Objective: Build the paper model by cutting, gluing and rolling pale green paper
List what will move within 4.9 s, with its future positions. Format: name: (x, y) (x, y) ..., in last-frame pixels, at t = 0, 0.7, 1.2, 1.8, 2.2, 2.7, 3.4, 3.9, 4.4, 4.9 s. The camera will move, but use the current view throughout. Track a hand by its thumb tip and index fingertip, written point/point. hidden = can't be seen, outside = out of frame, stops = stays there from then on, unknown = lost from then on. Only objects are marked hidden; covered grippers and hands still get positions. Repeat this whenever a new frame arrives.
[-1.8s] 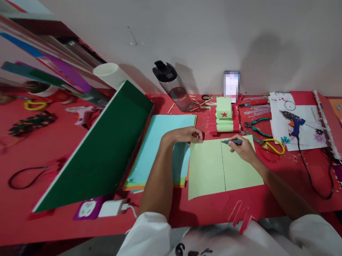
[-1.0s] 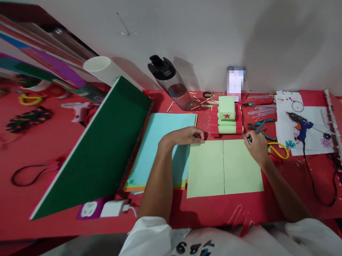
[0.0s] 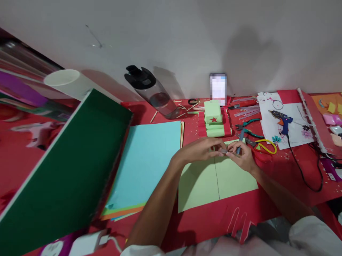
grey marker pen: (240, 139) (237, 148) (231, 149) (229, 151) (229, 150) (231, 143) (244, 135) stops
left hand: (224, 155)/(225, 152) (214, 148)/(216, 148) (214, 149)/(215, 150) (217, 151)/(217, 152) (226, 150)/(223, 151) (219, 147)/(219, 144) (199, 144)/(197, 137) (199, 146)/(193, 145) (194, 159)/(192, 155) (197, 160)/(198, 153)
right hand: (227, 152)/(234, 153) (237, 146)/(234, 146) (234, 147)/(234, 146) (230, 150)/(230, 148) (229, 153)/(229, 149) (239, 144)/(234, 141) (249, 137)/(246, 136) (253, 143)/(252, 140) (262, 150)/(254, 143) (261, 150)/(254, 142)

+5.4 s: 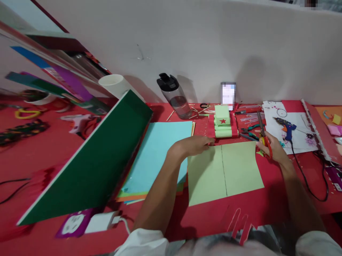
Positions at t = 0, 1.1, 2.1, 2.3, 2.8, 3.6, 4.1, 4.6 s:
pale green paper sheet: (224, 171) (230, 129) (215, 100) (214, 97) (226, 101) (229, 105) stops
scissors with red and yellow handles: (263, 137) (276, 131) (267, 135) (257, 142) (245, 144) stops
left hand: (207, 148)/(211, 149) (202, 121)/(207, 115) (197, 112)/(198, 110) (197, 111)/(198, 109) (206, 113)/(207, 109) (209, 114)/(210, 113) stops
right hand: (255, 142)/(255, 134) (260, 137)/(268, 132) (273, 136)/(254, 139) (262, 145)/(248, 143) (243, 148)/(234, 143) (241, 146)/(233, 144) stops

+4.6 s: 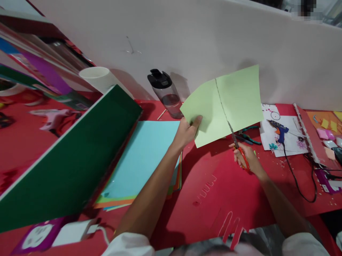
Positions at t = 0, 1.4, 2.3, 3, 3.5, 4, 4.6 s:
pale green paper sheet: (222, 106) (230, 111) (229, 111) (234, 115) (234, 116) (233, 115) (228, 115)
left hand: (202, 115)/(204, 113) (209, 119)/(211, 114) (208, 119)/(210, 116) (213, 121)/(215, 118) (213, 122)/(216, 120) (212, 122)/(215, 121) (210, 122)/(211, 120)
right hand: (233, 149)/(229, 147) (237, 148)/(236, 151) (235, 147)/(233, 148) (238, 148)/(239, 151) (237, 146)/(238, 152) unknown

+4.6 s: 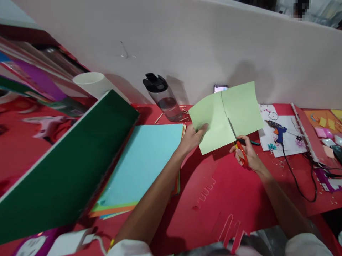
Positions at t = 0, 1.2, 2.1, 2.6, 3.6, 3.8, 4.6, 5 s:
pale green paper sheet: (226, 117) (228, 123) (228, 123) (227, 124) (233, 131) (233, 131) (233, 132) (233, 136)
left hand: (207, 124)/(209, 123) (210, 126)/(211, 123) (211, 127)/(211, 127) (211, 127)/(211, 128) (216, 132)/(216, 132) (216, 131)/(215, 134) (217, 132)/(215, 137) (219, 135)/(216, 141)
right hand: (235, 149)/(238, 140) (240, 152)/(234, 138) (235, 150)/(233, 142) (233, 150)/(231, 145) (238, 149)/(234, 140) (238, 147)/(234, 142) (240, 147)/(234, 142) (242, 147)/(235, 140)

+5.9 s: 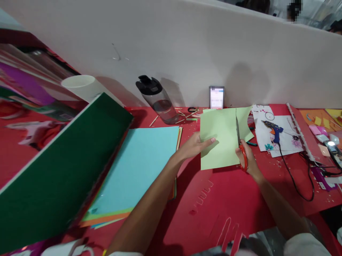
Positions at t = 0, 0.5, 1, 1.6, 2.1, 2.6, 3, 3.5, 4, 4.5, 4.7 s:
pale green paper sheet: (223, 138) (220, 141) (222, 148) (221, 147) (221, 150) (222, 151) (222, 151) (222, 155) (220, 155) (216, 155) (197, 135)
scissors with red and yellow handles: (240, 144) (236, 146) (239, 145) (237, 145) (240, 145) (240, 145) (240, 145) (242, 144) (242, 144) (244, 144) (235, 154)
left hand: (217, 138)/(217, 137) (210, 129)/(208, 133) (212, 131)/(209, 138) (212, 131)/(209, 138) (215, 135)/(212, 141) (215, 135)/(214, 141) (216, 135)/(212, 141) (218, 137)/(212, 144) (218, 137)/(212, 144) (214, 139)/(209, 143) (188, 119)/(187, 119)
right hand: (233, 147)/(236, 149) (232, 149)/(230, 145) (239, 151)/(233, 141) (233, 148)/(234, 151) (240, 150)/(235, 141) (238, 146)/(233, 146) (237, 146)/(234, 148) (239, 148)/(234, 145) (237, 146)/(238, 150) (238, 147)/(237, 148) (226, 159)/(228, 157)

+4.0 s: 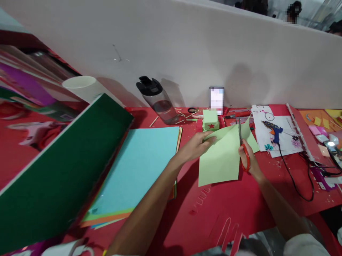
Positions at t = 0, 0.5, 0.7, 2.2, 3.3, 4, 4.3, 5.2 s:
pale green paper sheet: (220, 155) (215, 155) (196, 135) (206, 150) (189, 207) stops
pale green paper half-sheet: hidden (248, 135) (248, 135) (243, 143) (216, 162) (212, 151) (213, 152) (215, 155)
scissors with red and yellow handles: (242, 144) (243, 144) (235, 154) (225, 173) stops
left hand: (218, 138)/(212, 145) (214, 139)/(209, 143) (188, 120)/(187, 119) (200, 135)/(199, 135) (203, 141)/(198, 147) (203, 136)/(194, 138) (203, 137)/(194, 139) (205, 139)/(195, 136)
right hand: (237, 146)/(237, 151) (238, 147)/(237, 148) (226, 159)/(228, 158) (253, 143)/(252, 139) (229, 152)/(232, 157) (228, 151)/(227, 144) (228, 150)/(228, 145) (228, 143)/(230, 138)

